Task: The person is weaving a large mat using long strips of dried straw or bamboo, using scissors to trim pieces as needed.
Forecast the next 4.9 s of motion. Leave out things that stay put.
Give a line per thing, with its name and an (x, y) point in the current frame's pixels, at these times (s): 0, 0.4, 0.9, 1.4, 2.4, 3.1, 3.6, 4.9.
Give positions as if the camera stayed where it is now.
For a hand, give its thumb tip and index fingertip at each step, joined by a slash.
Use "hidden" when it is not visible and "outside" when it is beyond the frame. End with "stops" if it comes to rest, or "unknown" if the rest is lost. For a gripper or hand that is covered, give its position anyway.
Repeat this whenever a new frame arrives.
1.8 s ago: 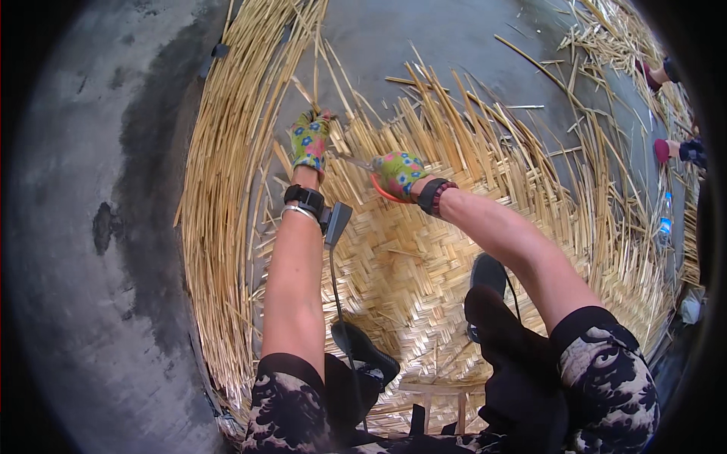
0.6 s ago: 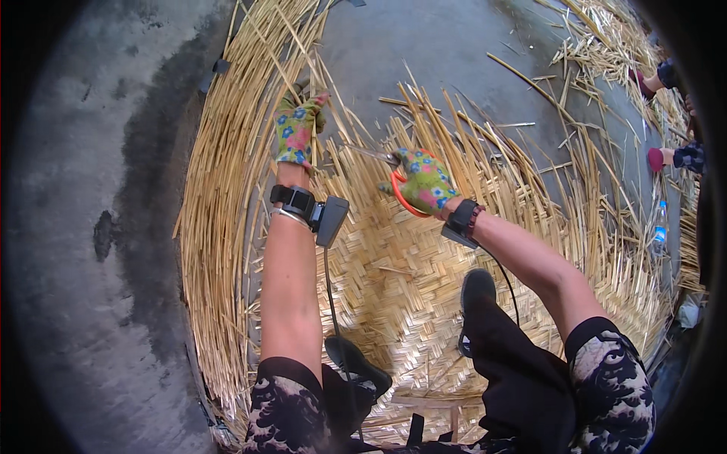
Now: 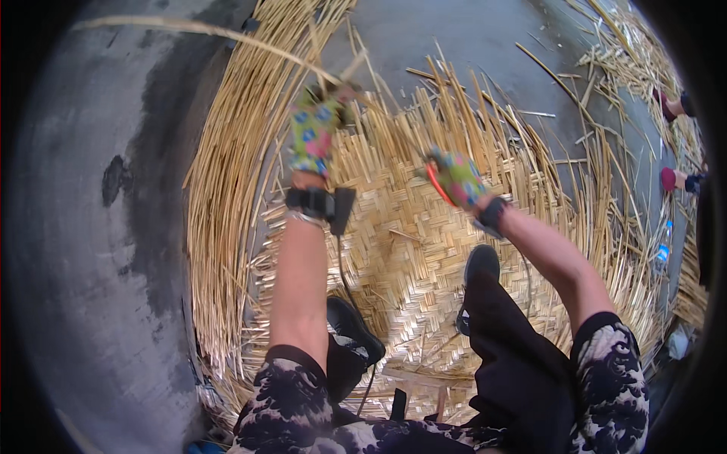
orange-handled scissors: (435, 178) (437, 267) stops
long straw strip: (233, 37) (349, 117) (389, 136) (439, 127) (430, 90) (412, 88) (401, 89) (423, 174)
left hand: (347, 96)/(345, 90) (417, 229)/(392, 201) (397, 235)/(369, 213) (437, 205)/(440, 202) (425, 148)/(401, 127) (423, 152)/(404, 135) (421, 144)/(400, 133) (421, 203)/(417, 200)
right hand: (425, 170)/(429, 162) (433, 234)/(431, 228) (425, 215)/(425, 214) (435, 175)/(432, 170) (435, 128)/(432, 121) (433, 141)/(432, 133) (433, 151)/(431, 139) (443, 278)/(429, 264)

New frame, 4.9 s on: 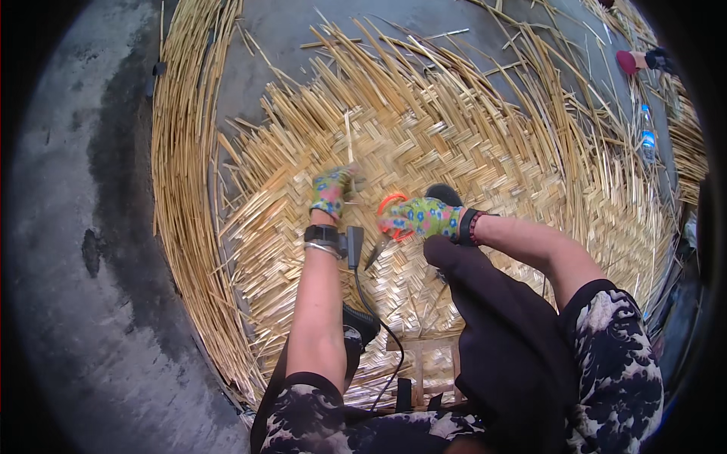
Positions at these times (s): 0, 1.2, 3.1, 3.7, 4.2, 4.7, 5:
orange-handled scissors: (389, 224) (423, 197) (429, 192) stops
long straw strip: (349, 138) (374, 151) (370, 112) (374, 117) (378, 117) stops
left hand: (354, 166)/(354, 165) (382, 194)/(378, 199) (348, 130)/(355, 117) (351, 127)/(361, 111) (351, 133)/(363, 112) (358, 134)/(365, 111) (360, 138)/(365, 111)
right hand: (406, 232)/(383, 223) (411, 201)/(414, 193) (374, 120)/(374, 115) (385, 126)/(381, 121) (392, 133)/(387, 125) (392, 131)/(383, 115) (386, 131)/(381, 119)

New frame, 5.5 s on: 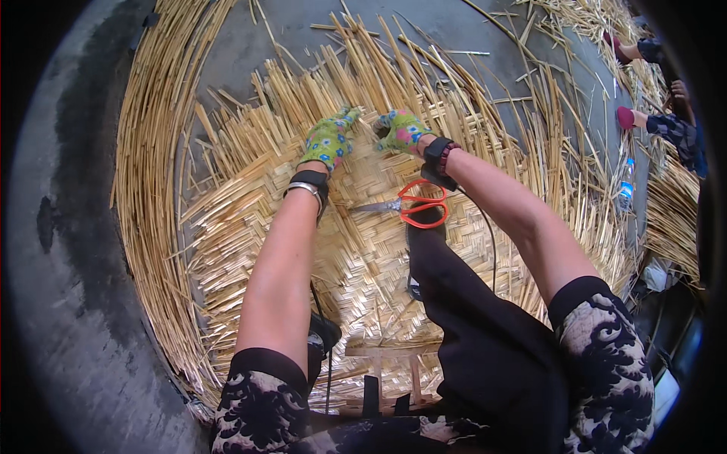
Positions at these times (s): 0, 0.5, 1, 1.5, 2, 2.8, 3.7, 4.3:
long straw strip: hidden hidden hidden hidden (346, 224) (296, 61) (282, 67) (276, 80)
left hand: (344, 138)/(356, 110) (347, 144)/(358, 111) (370, 151)/(371, 124) (341, 237)/(330, 241) (345, 228)/(345, 222) (291, 146)/(273, 127) (292, 149)/(269, 128) (298, 153)/(267, 126)
right hand: (379, 140)/(374, 129) (381, 141)/(380, 131) (396, 155)/(398, 142) (411, 208)/(405, 191) (369, 210)/(349, 199) (293, 108)/(291, 103) (288, 114)/(289, 107) (293, 124)/(294, 114)

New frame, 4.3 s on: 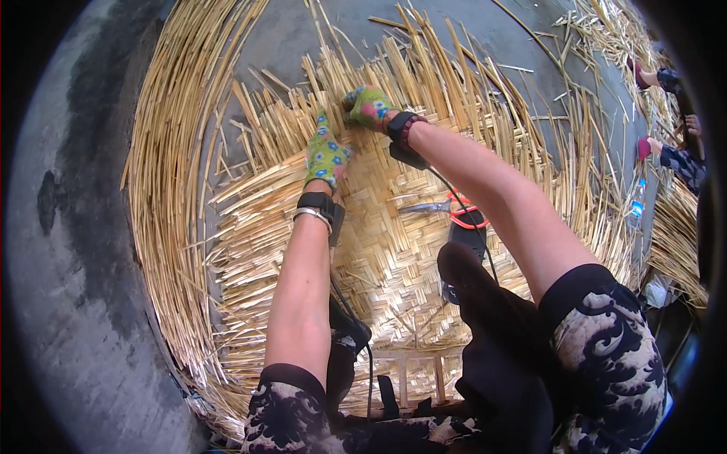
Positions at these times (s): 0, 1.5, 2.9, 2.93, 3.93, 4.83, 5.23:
orange-handled scissors: (452, 208) (452, 208) (452, 208) (452, 208) (454, 218) (417, 230) (415, 238)
long straw strip: (334, 66) (336, 67) (374, 199) (368, 200) (358, 158) (362, 148) (357, 144)
left hand: (352, 145)/(320, 112) (359, 149)/(326, 114) (363, 152)/(368, 151) (365, 154)/(369, 154) (378, 207)/(380, 203) (372, 166)/(369, 167) (365, 179)/(362, 182)
right hand: (348, 114)/(348, 103) (343, 104)/(345, 98) (364, 145)/(355, 133) (364, 147)/(353, 135) (447, 234)/(443, 200) (410, 231)/(413, 226) (363, 180)/(370, 181)

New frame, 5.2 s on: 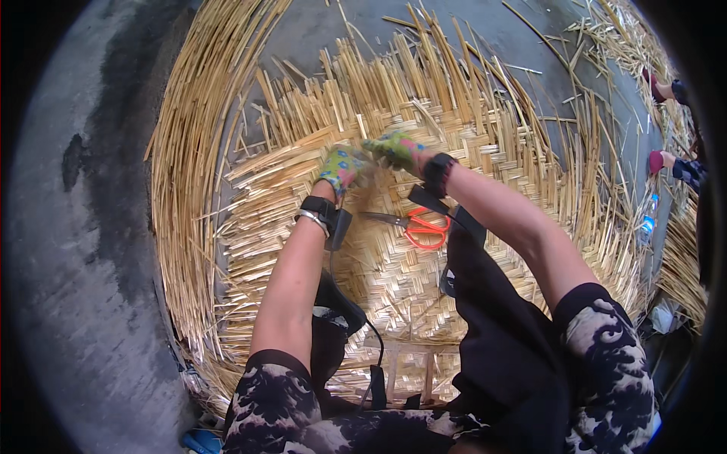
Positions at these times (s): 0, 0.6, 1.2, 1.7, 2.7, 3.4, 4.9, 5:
left hand: (370, 165)/(367, 168) (361, 125)/(371, 111) (360, 119)/(370, 112) (358, 122)/(367, 113) (358, 118)/(371, 110) (361, 120)/(369, 110) (376, 161)/(373, 137) (374, 169)/(370, 141)
right hand: (364, 162)/(372, 164) (373, 147)/(371, 138) (369, 156)/(372, 147) (372, 150)/(378, 143) (367, 152)/(374, 148) (373, 151)/(381, 156) (431, 167)/(428, 127) (430, 165)/(426, 127)

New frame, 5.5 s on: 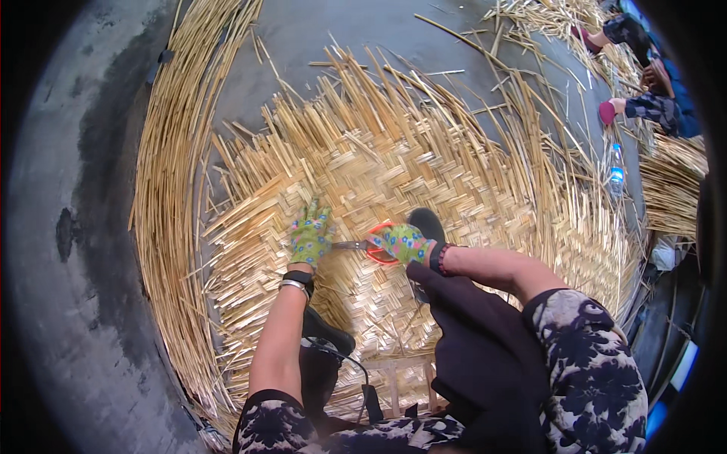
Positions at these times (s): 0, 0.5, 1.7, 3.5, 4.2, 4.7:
orange-handled scissors: (373, 244) (458, 242) (613, 236) (527, 177) (500, 165) (506, 150)
short thin straw strip: hidden hidden hidden (445, 109) (439, 71) (411, 49)
left hand: (332, 228)/(327, 206) (321, 249)/(315, 233) unknown
right hand: (377, 247)/(371, 240) (451, 246)/(454, 227) (607, 231)/(610, 214) (524, 169)/(524, 162) (502, 163)/(502, 156) (484, 146)/(486, 137)

